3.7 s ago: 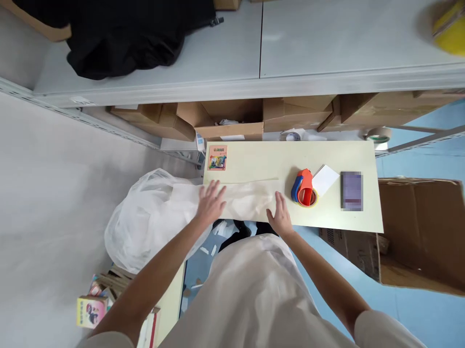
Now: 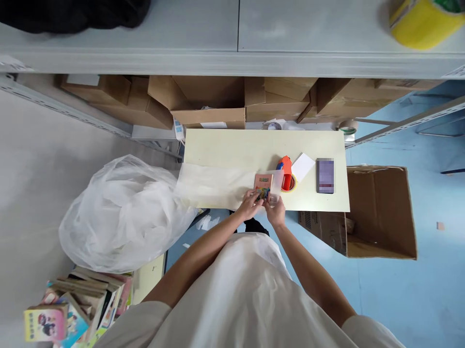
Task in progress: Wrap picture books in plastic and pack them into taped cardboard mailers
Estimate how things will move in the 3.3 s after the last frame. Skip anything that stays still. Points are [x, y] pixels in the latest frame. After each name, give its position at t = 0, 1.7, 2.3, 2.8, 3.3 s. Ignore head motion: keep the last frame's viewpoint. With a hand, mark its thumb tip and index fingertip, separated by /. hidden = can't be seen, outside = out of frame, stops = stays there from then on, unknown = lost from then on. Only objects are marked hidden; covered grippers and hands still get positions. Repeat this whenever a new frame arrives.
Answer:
small orange picture book: [263, 187] [257, 183] [247, 179] [242, 183] [231, 185]
left hand: [261, 201]/[261, 193] [250, 184]/[257, 192] [236, 183]/[238, 184] [235, 186]/[242, 186] [224, 192]/[227, 193]

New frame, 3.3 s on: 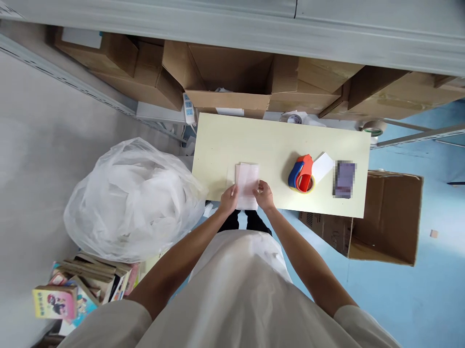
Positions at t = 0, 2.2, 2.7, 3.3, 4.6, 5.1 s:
small orange picture book: [247, 181] [210, 131] stops
white plastic wrapping sheet: [246, 185] [211, 133] stops
left hand: [238, 187]/[239, 187] [203, 145]/[205, 142] [215, 182]/[216, 173] [206, 209]/[206, 197] outside outside
right hand: [253, 190]/[258, 181] [218, 158]/[226, 146] [264, 210]/[266, 203] [249, 197]/[250, 191] outside outside

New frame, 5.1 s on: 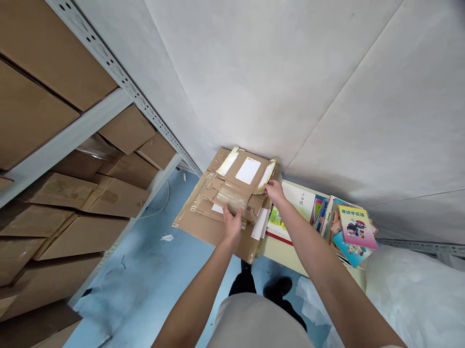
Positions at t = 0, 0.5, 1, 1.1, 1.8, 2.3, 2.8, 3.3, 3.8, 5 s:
small cardboard mailer box with white label: [236, 189] [244, 199] [245, 199] [240, 200] [244, 206] [292, 198] outside outside hidden outside
left hand: [240, 207]/[228, 202] [215, 208]/[214, 206] [209, 199]/[208, 195] [208, 197]/[204, 192] unknown

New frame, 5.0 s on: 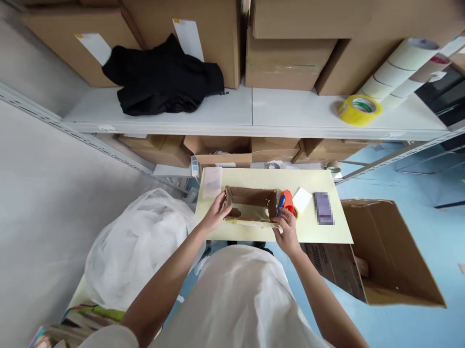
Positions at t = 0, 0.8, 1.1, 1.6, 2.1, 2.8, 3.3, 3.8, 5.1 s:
small cardboard mailer box with white label: [252, 207] [254, 208] [252, 206] [248, 207] [251, 206] [251, 214] [254, 215] [252, 215] [247, 221]
orange and blue tape dispenser: [286, 204] [286, 204] [286, 204] [286, 204] [286, 204] [286, 204] [286, 203] [298, 191] [271, 210]
left hand: [231, 205]/[227, 190] [227, 207]/[227, 197] [232, 210]/[227, 199] [230, 213]/[224, 197] [234, 210]/[231, 193] [247, 223]/[245, 201] [249, 224]/[245, 203] [251, 224]/[247, 205] [252, 212]/[251, 209]
right hand: [275, 226]/[271, 219] [276, 215]/[273, 208] [273, 208]/[280, 190] [268, 212]/[268, 196] [269, 207]/[268, 193] [268, 214]/[267, 204] [276, 211]/[280, 214] [304, 193]/[303, 203] [274, 203]/[286, 210]

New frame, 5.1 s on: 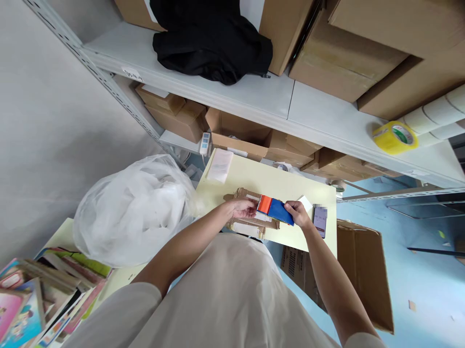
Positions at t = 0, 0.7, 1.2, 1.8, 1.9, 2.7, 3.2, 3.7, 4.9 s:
orange and blue tape dispenser: [275, 210] [279, 206] [275, 209] [275, 212] [276, 213] [302, 216] [291, 210] [295, 212] [298, 219]
left hand: [258, 207]/[258, 204] [239, 195]/[232, 189] [232, 201]/[226, 197] [243, 230]/[256, 193] [243, 224]/[256, 193] [241, 213]/[248, 193] [262, 225]/[263, 196] [269, 222]/[276, 202] [273, 225]/[279, 201]
right hand: [284, 205]/[291, 214] [286, 203]/[297, 213] [279, 204]/[286, 214] [279, 207]/[286, 217] [280, 207]/[288, 217] [306, 213]/[314, 221] [291, 207]/[295, 214] [296, 208]/[301, 216] [302, 222]/[301, 230]

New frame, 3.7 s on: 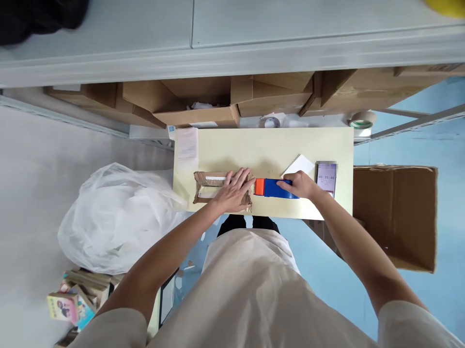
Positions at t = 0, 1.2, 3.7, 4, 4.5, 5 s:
orange and blue tape dispenser: [276, 189] [280, 196] [281, 204] stops
left hand: [249, 205]/[254, 179] [250, 210]/[254, 179] [199, 203]/[204, 186] [200, 184]/[200, 186] [202, 187]/[209, 185] [205, 194]/[208, 179]
right hand: [278, 182]/[289, 189] [285, 201]/[289, 206] [244, 204]/[254, 190] [258, 191]/[260, 193] [254, 197]/[246, 190] [248, 217]/[245, 204]

